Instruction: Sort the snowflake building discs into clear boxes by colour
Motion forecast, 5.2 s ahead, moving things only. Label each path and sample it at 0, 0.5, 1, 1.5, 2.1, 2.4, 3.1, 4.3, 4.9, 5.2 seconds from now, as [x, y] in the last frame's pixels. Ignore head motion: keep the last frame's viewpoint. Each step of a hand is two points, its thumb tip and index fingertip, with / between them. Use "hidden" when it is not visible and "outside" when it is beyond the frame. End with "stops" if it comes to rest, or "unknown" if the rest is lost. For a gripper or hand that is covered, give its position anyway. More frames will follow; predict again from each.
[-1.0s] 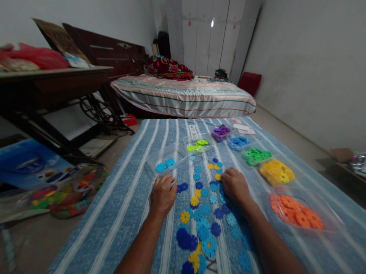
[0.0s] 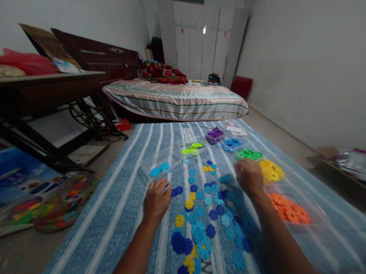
yellow snowflake disc: [192, 196] [192, 196] [193, 198] [193, 198] [225, 172] [259, 167] hidden hidden hidden hidden
yellow snowflake disc: [189, 204] [189, 204] [189, 204] [189, 204] [189, 204] [189, 204] [189, 204] [255, 173] hidden hidden
right hand: [236, 164]/[236, 169] [216, 184]/[213, 187] [196, 200]/[195, 198] [196, 197]/[195, 199] [230, 173]/[227, 177] [253, 165]/[252, 166] [206, 198]/[207, 203] [247, 169]/[245, 171] [212, 204]/[209, 204] [215, 202]/[213, 201]

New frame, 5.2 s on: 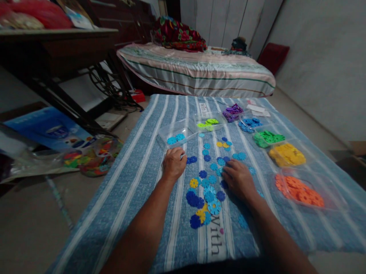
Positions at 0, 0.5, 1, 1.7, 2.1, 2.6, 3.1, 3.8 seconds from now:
light blue snowflake disc: hidden hidden hidden [228, 161] [229, 157] [226, 157] [193, 128] [181, 132]
right hand: [224, 172]/[222, 172] [224, 174]/[219, 171] [223, 169]/[219, 172] [236, 156]/[232, 161] [233, 155]/[233, 155] [230, 154]/[231, 155] [199, 130]/[199, 135] [232, 153]/[229, 156]

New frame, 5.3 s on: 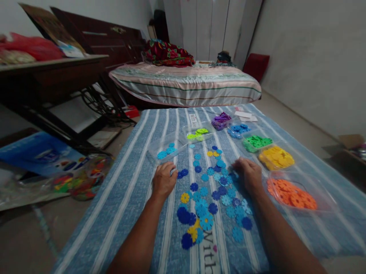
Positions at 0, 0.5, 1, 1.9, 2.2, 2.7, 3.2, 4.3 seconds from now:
yellow snowflake disc: [185, 198] [185, 198] [186, 199] [187, 193] [196, 189] [203, 187] hidden hidden
left hand: [175, 170]/[176, 168] [177, 172]/[178, 170] [185, 194]/[182, 195] [189, 191]/[184, 195] [194, 189]/[191, 193] [197, 191]/[197, 193] [189, 188]/[188, 189] [190, 195]/[186, 196]
right hand: [238, 158]/[236, 164] [235, 160]/[234, 164] [234, 160]/[234, 164] [231, 162]/[232, 167] [219, 175]/[218, 176] [205, 186]/[205, 190] [249, 152]/[248, 154] [230, 161]/[230, 164]

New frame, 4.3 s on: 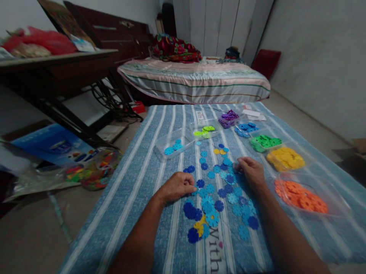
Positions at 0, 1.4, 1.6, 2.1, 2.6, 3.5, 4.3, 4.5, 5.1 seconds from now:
light blue snowflake disc: hidden hidden hidden hidden hidden hidden [195, 202] [195, 201] [196, 190]
left hand: [196, 190]/[192, 191] [190, 169]/[189, 169] [195, 174]/[193, 176] [204, 194]/[206, 193] [202, 198]/[201, 198] [194, 190]/[189, 192] [194, 204]/[192, 203] [191, 202]/[191, 203] [196, 193]/[194, 195]

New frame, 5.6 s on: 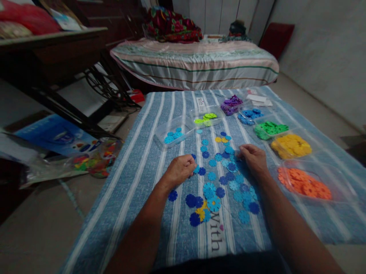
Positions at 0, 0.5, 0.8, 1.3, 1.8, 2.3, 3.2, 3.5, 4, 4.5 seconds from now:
light blue snowflake disc: [208, 188] [208, 188] [208, 188] [208, 188] [209, 186] [192, 156] hidden hidden hidden hidden
light blue snowflake disc: hidden hidden hidden hidden hidden [209, 192] [209, 189] [209, 190] [191, 142] hidden
left hand: [197, 166]/[194, 169] [181, 149]/[180, 150] [206, 187]/[204, 184] [209, 196]/[211, 188] [205, 191]/[204, 188] [193, 152]/[189, 152] [208, 195]/[208, 186] [208, 195]/[207, 189] [189, 146]/[185, 146] [212, 176]/[209, 177]

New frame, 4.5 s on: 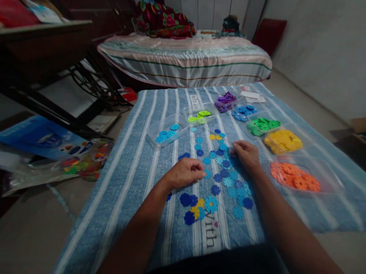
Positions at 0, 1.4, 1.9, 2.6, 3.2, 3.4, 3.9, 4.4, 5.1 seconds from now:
light blue snowflake disc: [211, 204] [198, 161] [175, 129] hidden hidden hidden hidden hidden hidden
pile of blue and yellow discs: [220, 182] [220, 182] [220, 182] [218, 182] [218, 177] [214, 175] [213, 169] [201, 165] [201, 164]
left hand: [205, 175]/[203, 177] [195, 158]/[192, 160] [204, 183]/[203, 178] [201, 214]/[199, 205] [198, 210]/[201, 188] [196, 188]/[199, 173] [207, 211]/[212, 190] [203, 202]/[206, 183] [192, 190]/[192, 170]
right hand: [233, 144]/[232, 147] [233, 144]/[232, 147] [233, 144]/[233, 147] [234, 145]/[233, 147] [233, 145]/[232, 148] [235, 148]/[233, 148] [221, 209]/[231, 181] [207, 166]/[211, 152] [208, 140]/[211, 134]

